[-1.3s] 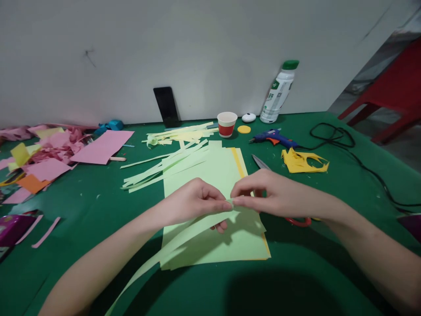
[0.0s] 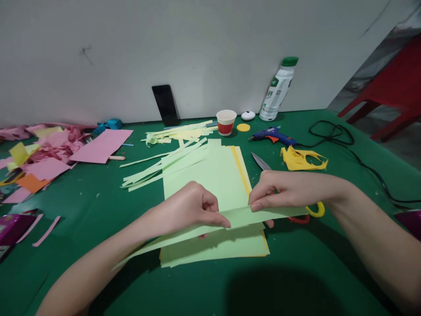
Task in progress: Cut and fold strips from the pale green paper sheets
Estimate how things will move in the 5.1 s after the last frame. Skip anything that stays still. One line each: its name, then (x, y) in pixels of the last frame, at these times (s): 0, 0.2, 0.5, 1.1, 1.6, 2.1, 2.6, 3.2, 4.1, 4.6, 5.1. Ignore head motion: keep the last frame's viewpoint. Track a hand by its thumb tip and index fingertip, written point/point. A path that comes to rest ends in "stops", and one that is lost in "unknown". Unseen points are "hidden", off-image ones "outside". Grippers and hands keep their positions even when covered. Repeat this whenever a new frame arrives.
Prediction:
long folded pale green paper strip: (214, 223) (220, 219) (218, 223) (241, 213) (263, 198) (270, 213) (275, 214) (299, 219) (301, 221) (303, 222) (300, 219)
left hand: (236, 227)/(203, 227) (235, 225)/(200, 223) (235, 227)/(203, 224) (226, 220)/(193, 214) (208, 207)/(193, 210) (214, 206)/(206, 213) (230, 203)/(232, 206) (217, 197)/(222, 203) (218, 190)/(218, 192) (218, 195)/(221, 199) (229, 199)/(231, 196)
right hand: (250, 214)/(278, 211) (254, 208)/(281, 206) (237, 216)/(259, 222) (253, 211)/(279, 222) (271, 198)/(290, 209) (240, 207)/(252, 223) (235, 203)/(256, 217) (238, 201)/(252, 218) unknown

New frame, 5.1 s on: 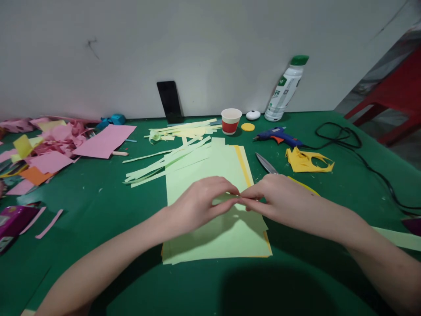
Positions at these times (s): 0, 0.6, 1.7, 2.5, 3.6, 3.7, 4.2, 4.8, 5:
long folded pale green paper strip: (309, 221) (317, 217) (255, 184) (238, 196) (299, 203) (299, 205) (259, 186) (249, 180) (236, 200)
left hand: (235, 198)/(237, 196) (220, 185)/(223, 190) (227, 190)/(225, 201) (198, 187)/(199, 183) (227, 202)/(223, 218) (227, 204)/(225, 219) (223, 196)/(211, 213) unknown
right hand: (240, 200)/(257, 216) (245, 191)/(260, 209) (235, 187)/(231, 192) (247, 193)/(245, 199) (239, 198)/(233, 203) (237, 200)/(230, 205) (253, 184)/(254, 190) (260, 181)/(262, 187) (248, 199)/(248, 205)

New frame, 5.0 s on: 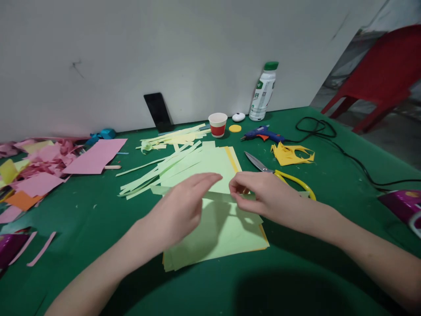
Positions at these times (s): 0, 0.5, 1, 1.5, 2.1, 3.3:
long folded pale green paper strip: (227, 197) (226, 204) (209, 198) (197, 191) (223, 197) (210, 186)
left hand: (198, 193)/(220, 180) (222, 203)/(223, 212) (204, 198)/(205, 209) (197, 190)/(196, 198) (217, 200)/(219, 206) (203, 191)/(207, 197)
right hand: (237, 195)/(238, 200) (230, 199)/(230, 205) (244, 188)/(246, 194) (264, 168)/(269, 174) (228, 194)/(225, 200) (258, 148)/(254, 153)

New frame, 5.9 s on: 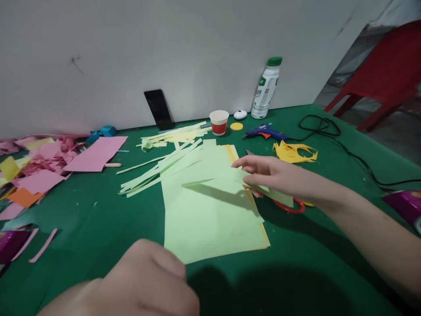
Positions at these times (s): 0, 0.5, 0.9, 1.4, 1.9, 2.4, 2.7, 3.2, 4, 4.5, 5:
long folded pale green paper strip: (237, 180) (235, 184) (233, 174) (233, 166) (234, 166) (214, 180) (196, 181) (190, 189) (187, 210) (195, 221) (204, 197)
right hand: (241, 177)/(231, 171) (235, 191)/(229, 178) (242, 178)/(235, 168) (216, 198)/(222, 208) (246, 151)/(244, 152) (227, 173)/(223, 183) (229, 187)/(230, 203) (234, 184)/(239, 183) (237, 193)/(239, 203) (235, 188)/(238, 197) (261, 158)/(267, 166)

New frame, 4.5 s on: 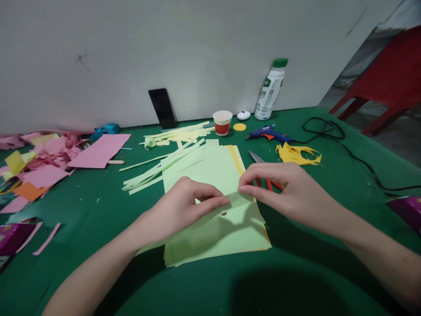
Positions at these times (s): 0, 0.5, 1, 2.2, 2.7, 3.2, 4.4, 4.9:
long folded pale green paper strip: (199, 219) (207, 196) (231, 215) hidden (238, 209) (267, 188) (305, 218) (304, 207)
left hand: (231, 199)/(227, 213) (217, 192)/(209, 202) (233, 212)/(229, 224) (170, 161)/(179, 159) (234, 206)/(232, 219) (225, 190)/(221, 204) (228, 200)/(229, 203) (215, 183)/(219, 188)
right hand: (239, 188)/(242, 197) (266, 159)/(271, 167) (236, 207)/(240, 221) unknown

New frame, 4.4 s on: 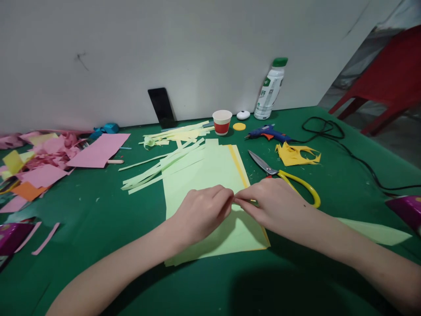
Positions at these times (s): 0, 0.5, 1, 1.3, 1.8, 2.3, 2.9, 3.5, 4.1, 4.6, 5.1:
long folded pale green paper strip: (304, 218) (302, 206) (297, 191) (278, 208) (301, 210) (298, 203) (289, 210) (264, 200) (244, 192) (242, 188) (216, 194)
left hand: (227, 199)/(228, 202) (214, 183)/(219, 188) (209, 172)/(213, 171) (231, 199)/(236, 201) (217, 188)/(222, 192) (209, 172)/(212, 172) (224, 193)/(229, 196) (197, 163)/(200, 167) (225, 197)/(221, 211) (221, 198)/(211, 216) (208, 198)/(198, 217)
right hand: (238, 198)/(242, 211) (250, 187)/(256, 204) (251, 184)/(254, 198) (240, 197)/(248, 211) (246, 192)/(256, 207) (249, 187)/(254, 201) (241, 196)/(248, 208) unknown

